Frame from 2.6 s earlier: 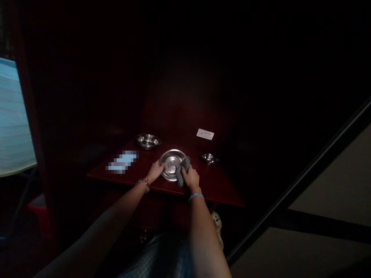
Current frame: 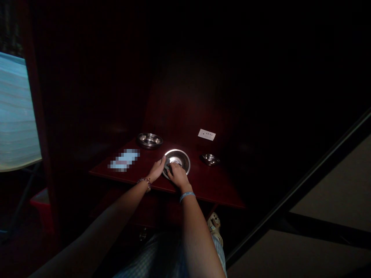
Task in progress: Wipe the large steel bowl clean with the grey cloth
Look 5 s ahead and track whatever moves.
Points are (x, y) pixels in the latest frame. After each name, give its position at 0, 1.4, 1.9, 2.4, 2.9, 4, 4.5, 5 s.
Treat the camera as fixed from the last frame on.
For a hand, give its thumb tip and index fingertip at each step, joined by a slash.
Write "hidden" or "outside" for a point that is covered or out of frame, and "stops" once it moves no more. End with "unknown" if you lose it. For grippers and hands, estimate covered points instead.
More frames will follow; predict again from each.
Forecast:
grey cloth: (168, 166) (177, 161) (178, 160) (178, 167) (169, 169) stops
right hand: (168, 170)/(167, 165) (172, 169)/(174, 159) (174, 168)/(176, 163) (173, 167)/(176, 167) (165, 170)/(167, 165) (167, 168)/(167, 159) stops

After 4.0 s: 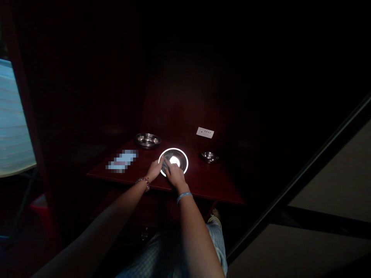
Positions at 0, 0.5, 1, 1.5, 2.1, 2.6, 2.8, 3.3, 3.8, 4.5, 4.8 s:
grey cloth: (167, 166) (167, 167) (167, 166) (170, 166) (173, 169) (171, 168) (171, 168) (171, 167) (184, 162) (181, 166) (180, 168)
left hand: (163, 156)/(167, 161) (166, 158)/(167, 163) (165, 158)/(166, 163) (165, 161)/(167, 163) (167, 160)/(168, 161) stops
right hand: (166, 167)/(165, 158) (166, 168)/(165, 158) (166, 169)/(164, 159) (171, 168)/(169, 162) (182, 167)/(180, 162) (177, 174)/(177, 166) (173, 173)/(172, 164) (172, 168)/(172, 164) (187, 157)/(186, 157) unknown

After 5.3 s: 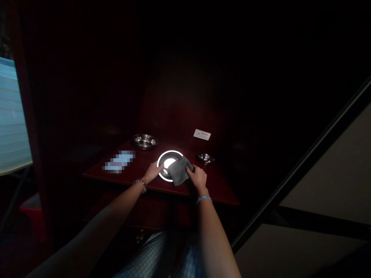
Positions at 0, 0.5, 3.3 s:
right hand: (187, 166)/(190, 169) (189, 170)/(193, 166) (175, 168)/(183, 161)

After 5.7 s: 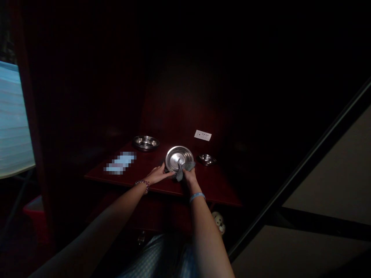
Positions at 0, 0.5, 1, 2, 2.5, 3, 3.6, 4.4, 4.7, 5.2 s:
grey cloth: (184, 169) (181, 171) (183, 171) (183, 171) (183, 171) (186, 169) (189, 165) (193, 163) (196, 161) (187, 160)
left hand: (172, 173)/(170, 163) (169, 169)/(168, 163) stops
right hand: (182, 167)/(186, 162) (179, 171)/(184, 166) (181, 172)/(185, 166) (181, 171)/(186, 165) (182, 172)/(185, 166) (184, 169)/(188, 166) (187, 166)/(191, 164) (191, 163)/(193, 162) (194, 162)/(196, 160) (190, 163)/(190, 158)

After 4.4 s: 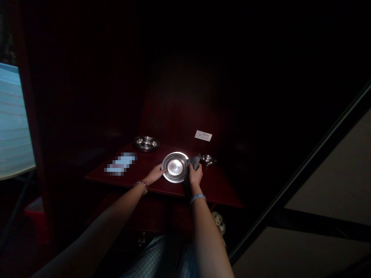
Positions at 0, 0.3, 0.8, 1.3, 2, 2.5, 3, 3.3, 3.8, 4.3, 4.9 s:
grey cloth: (194, 164) (197, 162) (188, 161) (184, 162) (182, 163) (183, 162) (181, 163) (175, 162) (173, 164) (170, 171) (168, 174)
right hand: (191, 164)/(194, 163) (195, 163)/(197, 161) (191, 164)/(191, 159) (187, 165)/(188, 158) (185, 167)/(186, 160) (183, 165)/(185, 159) (182, 165)/(181, 159) (177, 165)/(176, 159) (173, 167)/(171, 164) (173, 170)/(169, 165) (171, 172)/(169, 171)

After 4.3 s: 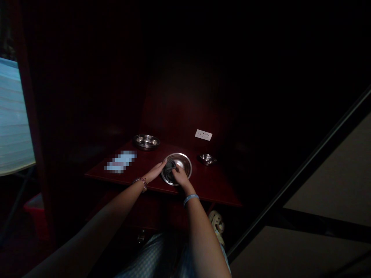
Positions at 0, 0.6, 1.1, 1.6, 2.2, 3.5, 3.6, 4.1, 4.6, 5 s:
grey cloth: (169, 170) (168, 173) (170, 172) (176, 165) (185, 158) (169, 173) (169, 173) (181, 161) (172, 166) (169, 173)
right hand: (172, 168)/(169, 164) (171, 171)/(169, 169) (171, 171)/(169, 171) (182, 160)/(177, 160) (185, 161)/(185, 156) (170, 172)/(170, 168) (171, 172)/(171, 169) (183, 163)/(183, 161) (175, 169)/(172, 163) (173, 173)/(171, 168)

